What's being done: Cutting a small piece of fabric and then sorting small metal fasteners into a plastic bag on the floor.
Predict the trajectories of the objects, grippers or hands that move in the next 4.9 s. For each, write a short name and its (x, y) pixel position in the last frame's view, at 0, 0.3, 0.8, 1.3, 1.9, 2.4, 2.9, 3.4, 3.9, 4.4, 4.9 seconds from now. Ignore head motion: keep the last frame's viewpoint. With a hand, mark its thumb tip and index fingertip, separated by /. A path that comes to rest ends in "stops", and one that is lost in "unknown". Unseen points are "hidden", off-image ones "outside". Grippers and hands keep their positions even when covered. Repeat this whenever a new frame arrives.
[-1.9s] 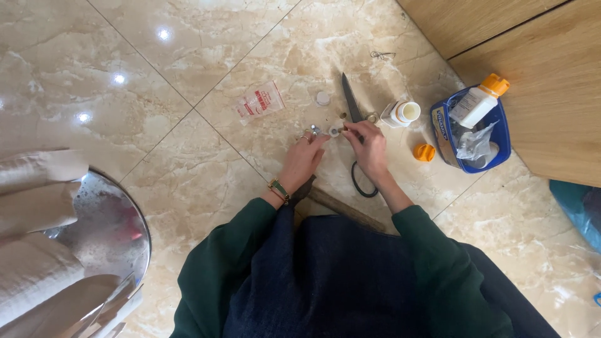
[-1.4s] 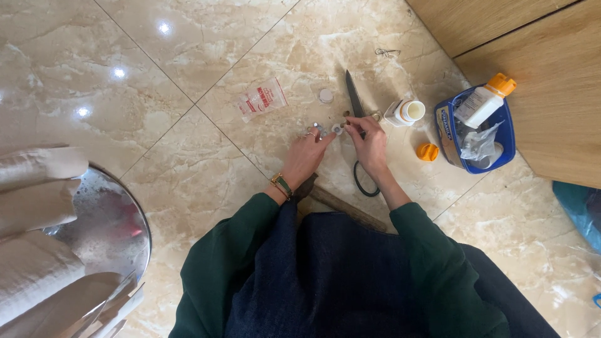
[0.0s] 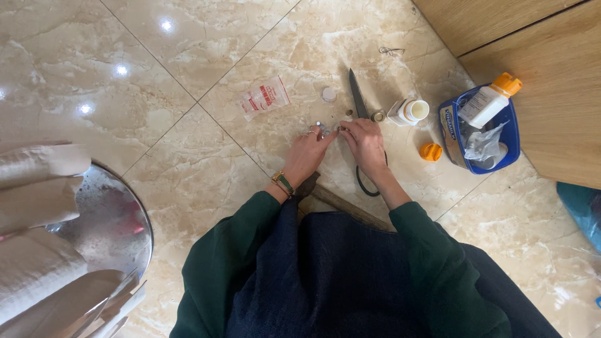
brass tube sleeve: (348, 113) (348, 113) (348, 113) hidden hidden (345, 122) (336, 130) (335, 130) (334, 133) (334, 127) (334, 120)
left hand: (324, 141)/(337, 131) (324, 139)/(337, 128) (329, 141)/(333, 125) (338, 136)/(336, 128) (336, 134)/(332, 120) (324, 121)/(325, 117) (310, 120)/(308, 111) (309, 122)/(307, 113) stops
right hand: (339, 131)/(341, 124) (340, 130)/(339, 123) (338, 129)/(336, 122) (337, 119)/(339, 113) (353, 114)/(356, 116) (339, 127)/(340, 118) (334, 129)/(334, 124) (334, 133)/(334, 128) (331, 133)/(331, 128) (328, 135)/(330, 126) (333, 122)/(333, 115)

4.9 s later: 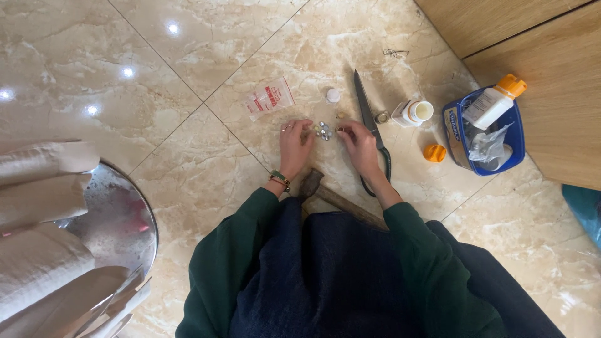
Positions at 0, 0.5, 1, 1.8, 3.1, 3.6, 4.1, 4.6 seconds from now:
round brass button die: (339, 132) (342, 129) (338, 130) (332, 127) (312, 131) stops
brass tube sleeve: (340, 130) (342, 126) (337, 128) (334, 125) (320, 128) stops
left hand: (314, 133)/(312, 124) (313, 129)/(315, 119) (316, 123)/(314, 123) (331, 129)/(330, 126) (320, 134)/(321, 127) stops
right hand: (339, 132)/(340, 125) (341, 132)/(343, 124) (337, 135)/(340, 126) (333, 132)/(334, 125) (322, 137)/(326, 130) (327, 129)/(327, 131) (320, 129)/(321, 128) (329, 125)/(325, 124)

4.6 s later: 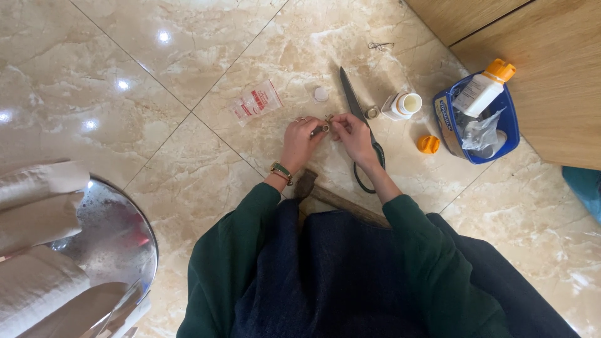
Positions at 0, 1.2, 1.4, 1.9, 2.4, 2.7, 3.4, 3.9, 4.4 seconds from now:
hammer with wooden handle: (332, 200) (332, 200) (332, 200) (332, 200) (332, 200) (332, 200) (351, 150) (359, 149) (344, 204)
small wooden plunger peg: (330, 117) hidden hidden (328, 129) (327, 131) (330, 133) hidden hidden (333, 132)
left hand: (326, 133)/(327, 127) (330, 139)/(330, 125) (331, 138)/(331, 124) (331, 135)/(329, 125) (334, 135)/(332, 129) stops
right hand: (336, 124)/(332, 122) (338, 122)/(336, 120) (339, 121)/(339, 120) (332, 126)/(331, 126) (332, 129)/(344, 125) (325, 205)/(327, 186) (343, 148)/(355, 146) (353, 151)/(364, 149) (340, 202)/(345, 188)

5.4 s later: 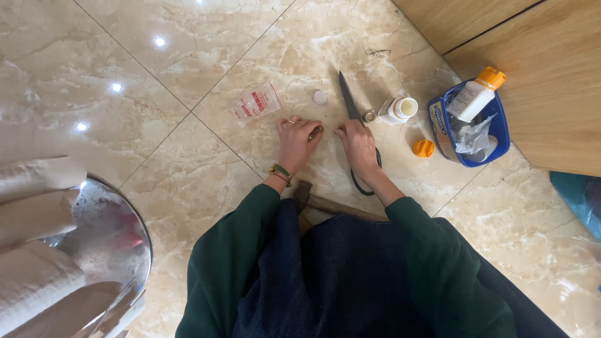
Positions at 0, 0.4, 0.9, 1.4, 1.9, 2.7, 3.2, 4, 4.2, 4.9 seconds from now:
round brass button die: (314, 133) hidden hidden hidden hidden (316, 123) (317, 124) (315, 122) (317, 121) (323, 116)
left hand: (322, 131)/(322, 123) (320, 117)/(321, 119) (311, 112)/(311, 118) (297, 108)/(298, 112) (297, 116)/(296, 117) (312, 118)/(313, 120) (317, 123)/(312, 121) (317, 127)/(311, 128) (313, 122)/(313, 124) (309, 129)/(304, 129)
right hand: (334, 130)/(341, 128) (333, 133)/(337, 130) (334, 133)/(338, 126) (336, 134)/(338, 126) (335, 134)/(336, 125) (319, 129)/(323, 118) (324, 128)/(324, 121) (329, 127)/(325, 121) (329, 128)/(327, 120) (324, 132)/(327, 123)

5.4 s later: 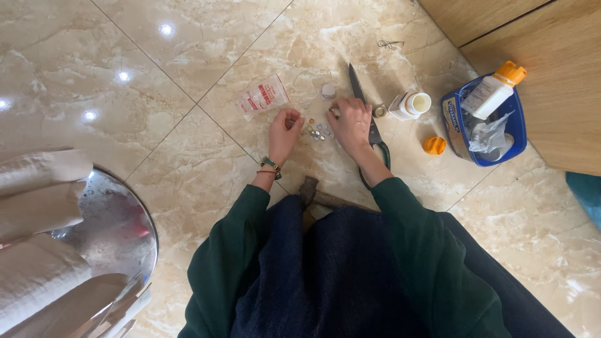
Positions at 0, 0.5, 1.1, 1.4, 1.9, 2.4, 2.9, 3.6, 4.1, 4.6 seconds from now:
round brass button die: (329, 106) (329, 106) (331, 105) (332, 107) (332, 116) (328, 119) (327, 120) (322, 115) stops
brass tube sleeve: (334, 112) (336, 123) (335, 124) (335, 125) (335, 127) (335, 128) (328, 134) (308, 143) stops
small white fabric circle: (329, 90) (329, 90) (329, 90) (329, 90) (329, 90) (329, 90) (329, 90) (329, 90) (329, 90) (316, 87)
right hand: (330, 113)/(335, 109) (341, 106)/(340, 108) (330, 107)/(331, 105) (335, 111)/(335, 107) (334, 122)/(331, 114) (333, 119)/(332, 116) (330, 118)/(329, 118) (338, 121)/(335, 114) (326, 92)/(325, 88) (326, 89)/(326, 90)

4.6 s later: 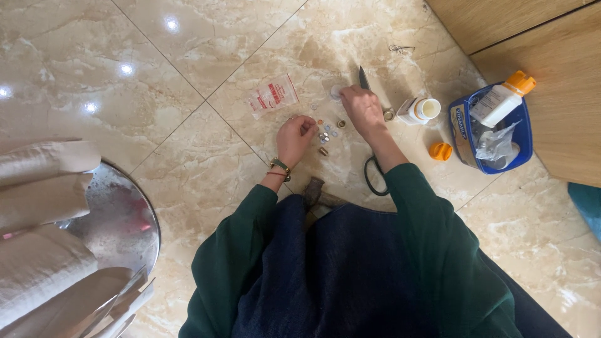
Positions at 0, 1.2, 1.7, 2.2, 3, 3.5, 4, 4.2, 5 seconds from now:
small white fabric circle: (336, 93) (336, 98) (336, 96) (336, 93) (339, 93) (357, 106) (341, 115) stops
right hand: (344, 96)/(344, 96) (341, 102)/(341, 101) (340, 100)/(342, 99) (342, 100)/(340, 99) (345, 96)/(344, 94) (353, 107)/(352, 105) (345, 118)/(347, 118) (354, 119)/(347, 109) (349, 124)/(337, 115)

